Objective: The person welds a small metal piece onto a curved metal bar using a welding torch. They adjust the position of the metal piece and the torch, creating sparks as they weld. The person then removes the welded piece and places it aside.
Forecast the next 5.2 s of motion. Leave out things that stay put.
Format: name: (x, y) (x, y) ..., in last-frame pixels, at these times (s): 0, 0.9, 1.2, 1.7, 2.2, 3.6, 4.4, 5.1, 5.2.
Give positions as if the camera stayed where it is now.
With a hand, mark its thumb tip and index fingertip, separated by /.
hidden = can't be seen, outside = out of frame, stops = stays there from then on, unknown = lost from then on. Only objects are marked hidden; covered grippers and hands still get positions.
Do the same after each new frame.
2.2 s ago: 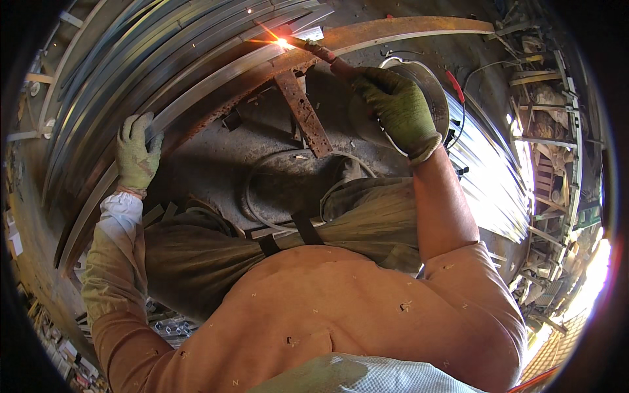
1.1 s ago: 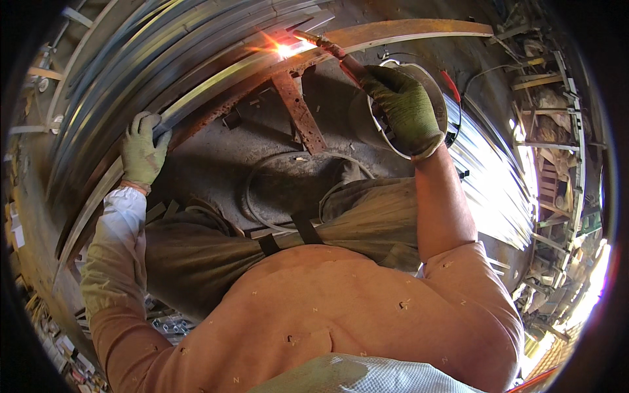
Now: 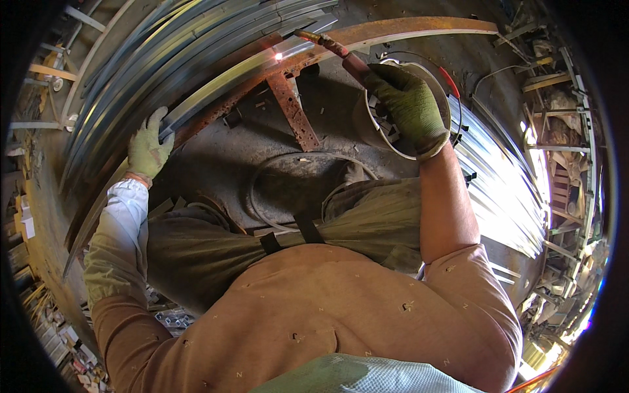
welding torch with red handle: (352, 63) (351, 60) (345, 64) (328, 74) (324, 73) stops
right hand: (370, 84)/(366, 73) (368, 80)/(364, 74) (362, 85)/(357, 76) (348, 88)/(344, 82) (339, 87)/(340, 82) stops

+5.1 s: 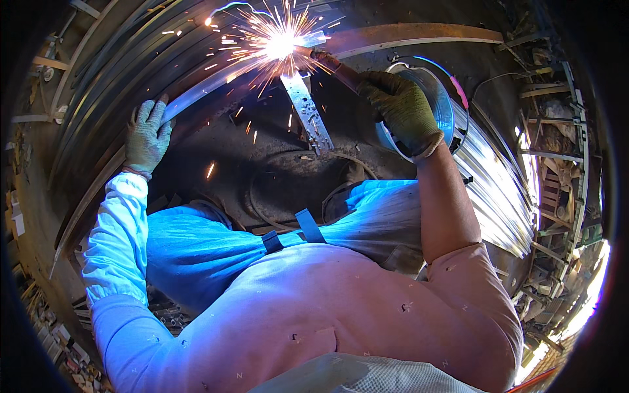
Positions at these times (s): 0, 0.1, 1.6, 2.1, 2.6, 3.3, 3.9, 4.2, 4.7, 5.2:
welding torch with red handle: (345, 73) (345, 71) (345, 68) (344, 69) (343, 68) (350, 63) (366, 63) (366, 64) (363, 72) (348, 75)
right hand: (361, 89)/(356, 81) (361, 89)/(358, 82) (361, 87)/(357, 81) (360, 85)/(356, 78) (360, 86)/(356, 79) (367, 86)/(363, 75) (383, 80)/(376, 74) (382, 80)/(374, 73) (381, 94)/(374, 81) (367, 96)/(365, 81)

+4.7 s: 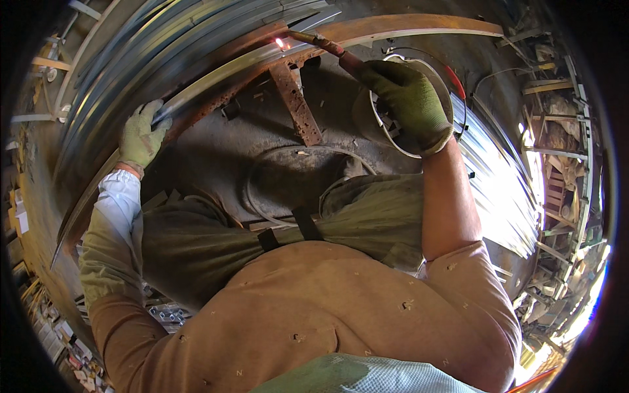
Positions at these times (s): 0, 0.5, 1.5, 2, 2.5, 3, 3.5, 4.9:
welding torch with red handle: (349, 61) (335, 65) (341, 57) (352, 54) (335, 64) (327, 61) stops
right hand: (368, 82)/(361, 70) (353, 85)/(353, 71) (357, 76)/(352, 67) (368, 83)/(359, 65) (351, 80)/(350, 72) (344, 80)/(344, 69) (339, 73)/(341, 68) (340, 76)/(342, 71)

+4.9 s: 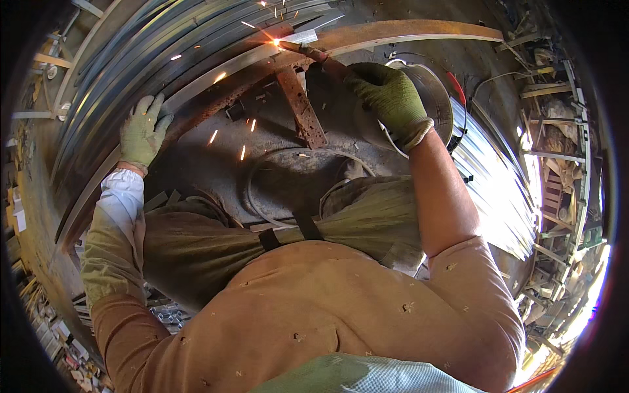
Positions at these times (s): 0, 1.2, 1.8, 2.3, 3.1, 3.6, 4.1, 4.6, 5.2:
welding torch with red handle: (332, 67) (331, 68) (333, 69) (330, 68) (326, 51) (321, 47) (291, 106) (255, 117) (288, 123)
long silver square metal bar: (178, 100) (178, 100) (179, 100) (256, 93) stops
left hand: (166, 116)/(160, 95) (166, 117)/(160, 96) (165, 118)/(160, 95) (162, 121)/(155, 91) (212, 196)/(244, 170) (231, 219)/(278, 196) (231, 249)/(279, 211) (222, 230)/(257, 153) (226, 239)/(277, 182)
right hand: (346, 80)/(346, 75) (346, 82)/(348, 75) (350, 85)/(349, 76) (348, 86)/(348, 78) (333, 96)/(338, 72) (333, 101)/(334, 69) (314, 123)/(314, 108) (263, 117)/(265, 116) (268, 198)/(228, 189)

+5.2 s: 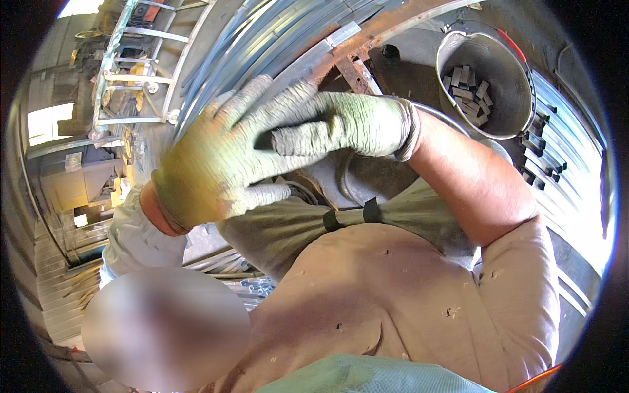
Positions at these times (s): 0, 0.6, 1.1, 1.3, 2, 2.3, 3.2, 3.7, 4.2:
welding torch with red handle: (342, 104) (372, 100) (372, 100) (357, 101) (331, 104) (342, 105) (375, 58) (387, 59) (383, 56)
left hand: (271, 185)/(305, 141) (288, 196)/(325, 160) (262, 199)/(289, 160) (276, 225)/(276, 130) (294, 173)/(306, 131) (342, 178)/(346, 142) (368, 126)/(352, 80) (387, 106)/(365, 57) (384, 99)/(363, 54)
right hand: (287, 147)/(271, 147) (285, 161)/(269, 153) (309, 108)/(305, 115) (308, 126)/(300, 128) (337, 108)/(341, 92) (347, 112)/(342, 94) (376, 81)/(380, 67) (399, 78)/(400, 71) (389, 71)/(388, 64)

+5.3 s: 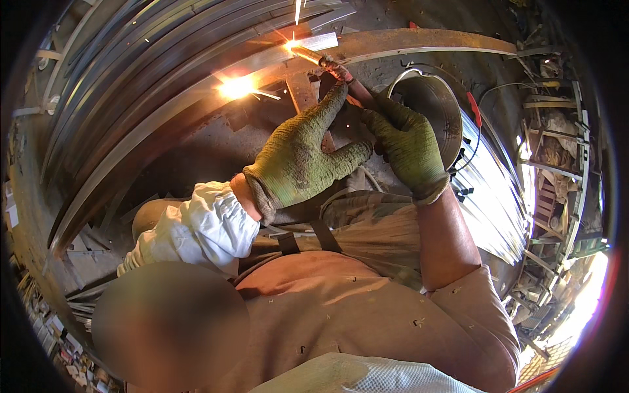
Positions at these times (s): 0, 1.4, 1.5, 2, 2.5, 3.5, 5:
left hand: (358, 154)/(344, 88) (364, 154)/(351, 87) (364, 153)/(351, 85) (363, 155)/(349, 87) (362, 158)/(347, 92) (358, 159)/(347, 90) (365, 158)/(357, 91)
right hand: (368, 116)/(358, 100) (372, 117)/(363, 111) (372, 116)/(362, 109) (371, 118)/(364, 111) (371, 119)/(361, 101) (370, 119)/(363, 106) (377, 118)/(371, 112)

